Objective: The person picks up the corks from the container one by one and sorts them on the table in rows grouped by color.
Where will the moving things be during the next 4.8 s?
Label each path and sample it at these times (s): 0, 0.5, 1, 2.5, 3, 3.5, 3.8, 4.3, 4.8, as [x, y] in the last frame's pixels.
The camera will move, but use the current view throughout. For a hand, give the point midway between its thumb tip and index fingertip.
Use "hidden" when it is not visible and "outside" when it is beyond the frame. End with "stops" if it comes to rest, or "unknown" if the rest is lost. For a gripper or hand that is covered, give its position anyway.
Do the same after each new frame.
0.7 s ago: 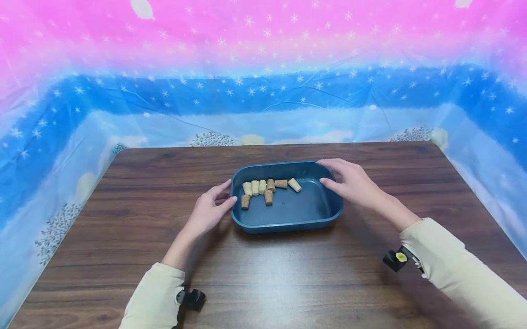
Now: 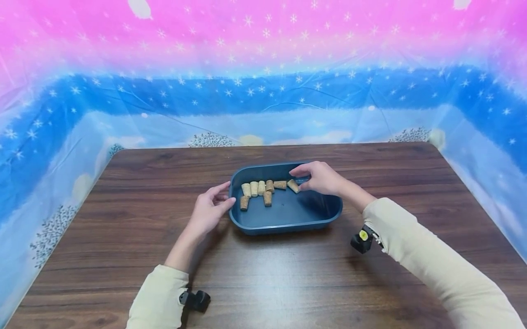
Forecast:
light beige cork: [293, 186] [294, 187] [294, 188] [294, 173] [309, 157] [327, 158] [333, 162] [336, 169] [337, 175]
right hand: [289, 180] [286, 184] [286, 187] [286, 173] [301, 158] [318, 158] [324, 162] [327, 169] [328, 173]

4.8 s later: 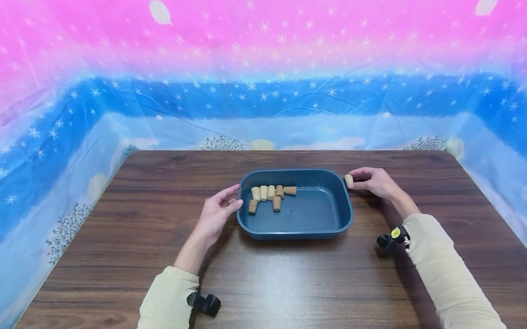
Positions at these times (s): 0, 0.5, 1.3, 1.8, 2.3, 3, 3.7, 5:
right hand: [340, 179] [341, 181] [340, 180] [340, 179] [341, 179] [347, 167] [315, 159] [265, 187]

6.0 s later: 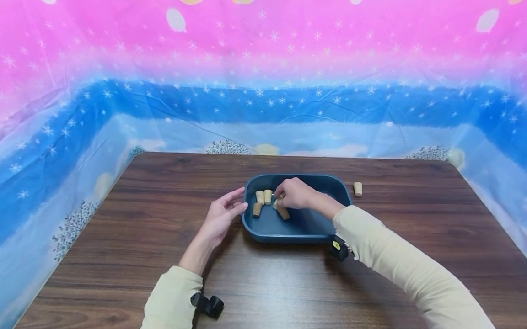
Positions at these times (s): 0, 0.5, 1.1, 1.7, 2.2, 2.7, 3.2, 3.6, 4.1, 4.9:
light beige cork: [276, 202] [276, 201] [276, 201] [278, 203] [276, 197] [284, 191] [296, 195] [306, 189] [328, 173] [360, 175]
right hand: [270, 199] [268, 197] [269, 199] [271, 199] [269, 195] [274, 189] [287, 196] [297, 188] [319, 173] [349, 174]

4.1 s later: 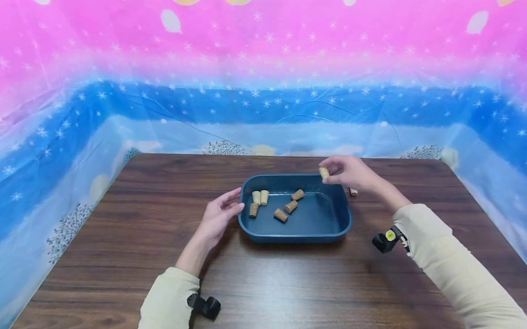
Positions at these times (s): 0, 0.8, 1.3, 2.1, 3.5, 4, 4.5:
light beige cork: [324, 173] [356, 175] [364, 181] [367, 187] stops
right hand: [314, 173] [344, 174] [352, 179] [355, 185] [354, 186] [355, 186] [354, 170]

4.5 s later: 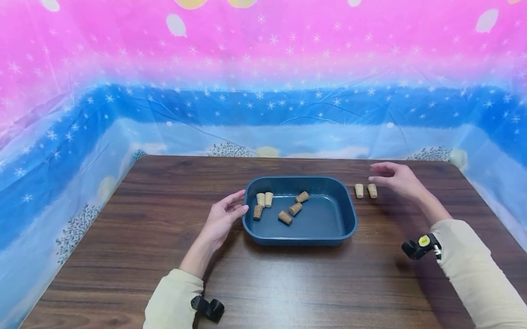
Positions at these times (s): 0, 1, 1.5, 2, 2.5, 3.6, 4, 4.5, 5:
light beige cork: [268, 199] [268, 199] [268, 199] [268, 199] [268, 199] [268, 200] [269, 195] [272, 191] [284, 187]
right hand: [360, 172] [304, 182] [280, 189] [267, 193] [265, 193] [260, 198] [262, 193] [267, 190] [279, 186]

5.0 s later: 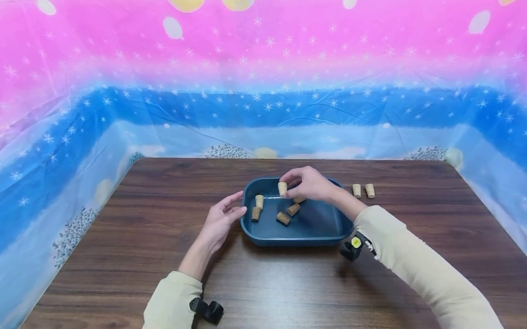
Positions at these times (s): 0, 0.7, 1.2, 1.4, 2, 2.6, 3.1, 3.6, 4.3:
light beige cork: [282, 188] [311, 180] [331, 172] [338, 171] [359, 172] [379, 177] [385, 185] [383, 189] [383, 190]
right hand: [277, 187] [304, 179] [323, 171] [330, 170] [349, 170] [367, 174] [373, 182] [372, 187] [370, 188]

